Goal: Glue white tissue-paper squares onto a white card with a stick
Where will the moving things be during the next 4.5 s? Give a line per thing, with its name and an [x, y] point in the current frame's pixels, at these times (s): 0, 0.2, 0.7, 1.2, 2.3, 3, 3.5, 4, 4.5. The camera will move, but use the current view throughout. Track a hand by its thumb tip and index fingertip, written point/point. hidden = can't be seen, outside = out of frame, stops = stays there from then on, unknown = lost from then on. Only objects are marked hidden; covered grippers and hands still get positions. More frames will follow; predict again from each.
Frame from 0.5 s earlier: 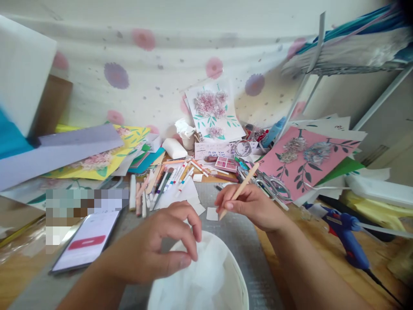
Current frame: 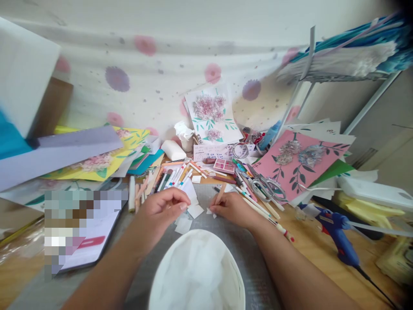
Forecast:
wooden craft stick: [219, 196] [230, 187] [233, 191] [240, 204] [246, 205] [246, 209] [255, 182] [249, 190] [247, 200]
layered white tissue square: [210, 212] [202, 209] [195, 211] [192, 212] [195, 214] [195, 214] [196, 207] [194, 213] [192, 221]
thin white tissue square: hidden hidden hidden hidden hidden hidden [211, 196] [206, 215] hidden
left hand: [187, 201]/[188, 207] [194, 210]/[199, 203] [194, 210]/[193, 213] [190, 212]/[191, 216] [193, 211]/[194, 218] [196, 219]/[194, 221] [185, 206]/[182, 217] [197, 234]/[197, 236] [197, 220]/[195, 225]
right hand: [210, 210]/[210, 212] [214, 194]/[212, 201] [218, 197]/[215, 201] [209, 209]/[203, 210] [222, 212]/[216, 211] [214, 214]/[206, 213] [239, 182]/[238, 183] [237, 194]/[235, 195] [228, 210]/[225, 208]

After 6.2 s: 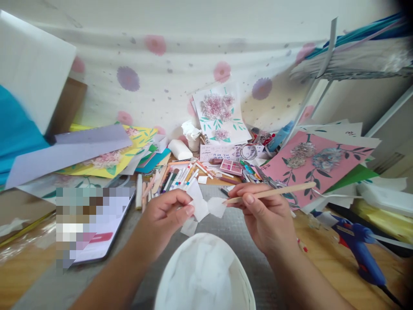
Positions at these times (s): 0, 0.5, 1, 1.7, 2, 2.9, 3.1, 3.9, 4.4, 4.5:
wooden craft stick: [270, 193] [248, 230] [266, 205] [267, 217] [265, 218] stops
layered white tissue square: [200, 209] [183, 212] [202, 222] [202, 226] [204, 228] stops
thin white tissue square: [217, 207] [205, 277] hidden hidden hidden hidden hidden hidden hidden hidden
left hand: [191, 206]/[189, 215] [186, 207]/[178, 221] [202, 223]/[194, 220] [200, 220]/[203, 228] stops
right hand: [244, 195]/[243, 197] [231, 258]/[225, 265] [238, 216]/[236, 211] [231, 224]/[228, 217] [230, 227]/[225, 221] [225, 225]/[218, 223] [225, 225]/[220, 223] [223, 225]/[217, 223] [222, 224]/[216, 227] [222, 224]/[215, 227]

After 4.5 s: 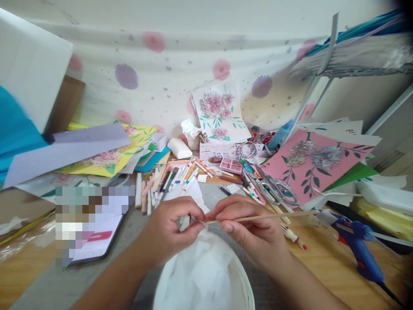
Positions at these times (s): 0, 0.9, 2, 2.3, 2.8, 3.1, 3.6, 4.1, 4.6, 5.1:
wooden craft stick: [262, 216] [265, 222] [261, 215] [262, 193] [276, 194] [258, 206] [252, 242] [234, 190] [208, 187] [217, 182]
layered white tissue square: [203, 227] [204, 225] [204, 215] [202, 212] [188, 211] hidden hidden hidden hidden hidden
thin white tissue square: hidden hidden hidden [213, 207] [228, 228] [222, 227] hidden hidden hidden hidden
left hand: [199, 222]/[203, 228] [200, 222]/[201, 229] [199, 215]/[196, 225] [195, 211]/[192, 221] [184, 207]/[179, 217] [202, 285]/[203, 274] [194, 217]/[199, 223] [179, 185]/[180, 185] [174, 185]/[177, 185] [185, 191]/[187, 188]
right hand: [221, 222]/[214, 225] [218, 226]/[213, 227] [218, 216]/[211, 217] [234, 200]/[233, 204] [256, 208]/[254, 208] [241, 227]/[238, 229] [240, 289]/[251, 292] [219, 197]/[217, 202] [198, 195]/[198, 202] [202, 188]/[203, 193]

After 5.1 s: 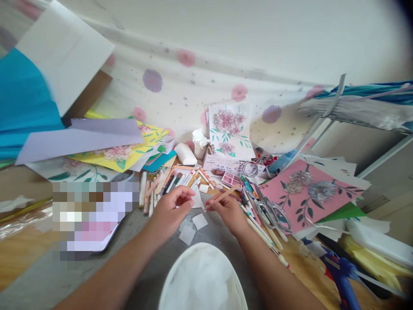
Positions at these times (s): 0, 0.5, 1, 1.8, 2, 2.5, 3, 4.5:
wooden craft stick: [222, 196] [245, 207] [257, 216] [259, 218] [259, 218] [261, 221] [263, 227] [263, 235]
layered white tissue square: [198, 201] [210, 221] [211, 222] [210, 220] [211, 220] [211, 226] [216, 220] [214, 224]
left hand: [194, 200]/[195, 197] [214, 232]/[212, 220] [211, 224]/[203, 231] [212, 223]/[204, 229] [212, 223]/[205, 226] [201, 215]/[198, 224] [208, 227]/[207, 236] [206, 223]/[201, 233]
right hand: [207, 199]/[207, 205] [231, 209]/[228, 215] [239, 218]/[235, 221] [236, 221]/[232, 223] [236, 221]/[231, 223] [235, 220]/[229, 223] [230, 223]/[226, 221] [226, 229]/[221, 227]

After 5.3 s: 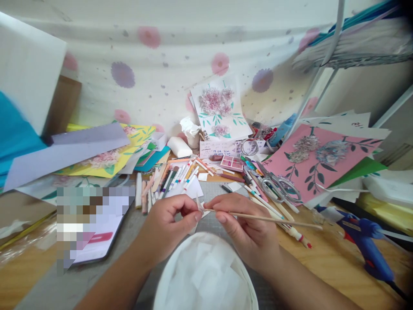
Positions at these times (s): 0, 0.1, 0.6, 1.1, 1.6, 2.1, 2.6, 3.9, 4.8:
wooden craft stick: [263, 220] [266, 220] [260, 221] [256, 211] [255, 211] [258, 213] [255, 204] [255, 204] [261, 192]
right hand: [218, 215]/[210, 213] [219, 214]/[211, 212] [216, 220]/[209, 218] [219, 214]/[210, 212] [217, 214]/[209, 214] [218, 214]/[208, 216] [219, 210]/[211, 213] [219, 211]/[211, 211] [230, 193]/[223, 198]

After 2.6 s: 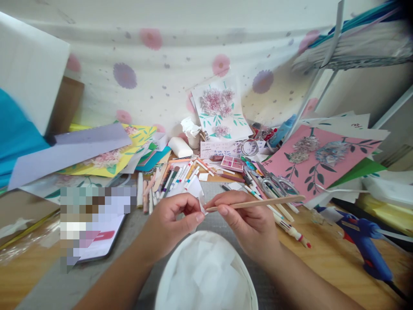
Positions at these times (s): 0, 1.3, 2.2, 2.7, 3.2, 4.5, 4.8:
wooden craft stick: [255, 203] [255, 203] [261, 191] [273, 183] [257, 213] [251, 199] [255, 187]
thin white tissue square: hidden hidden [212, 202] [219, 189] [210, 254] hidden hidden
right hand: [219, 209]/[212, 211] [220, 210]/[212, 210] [230, 192]/[224, 197] [239, 183]/[234, 185] [241, 238]/[237, 243] [220, 207]/[213, 209] [231, 194]/[227, 194]

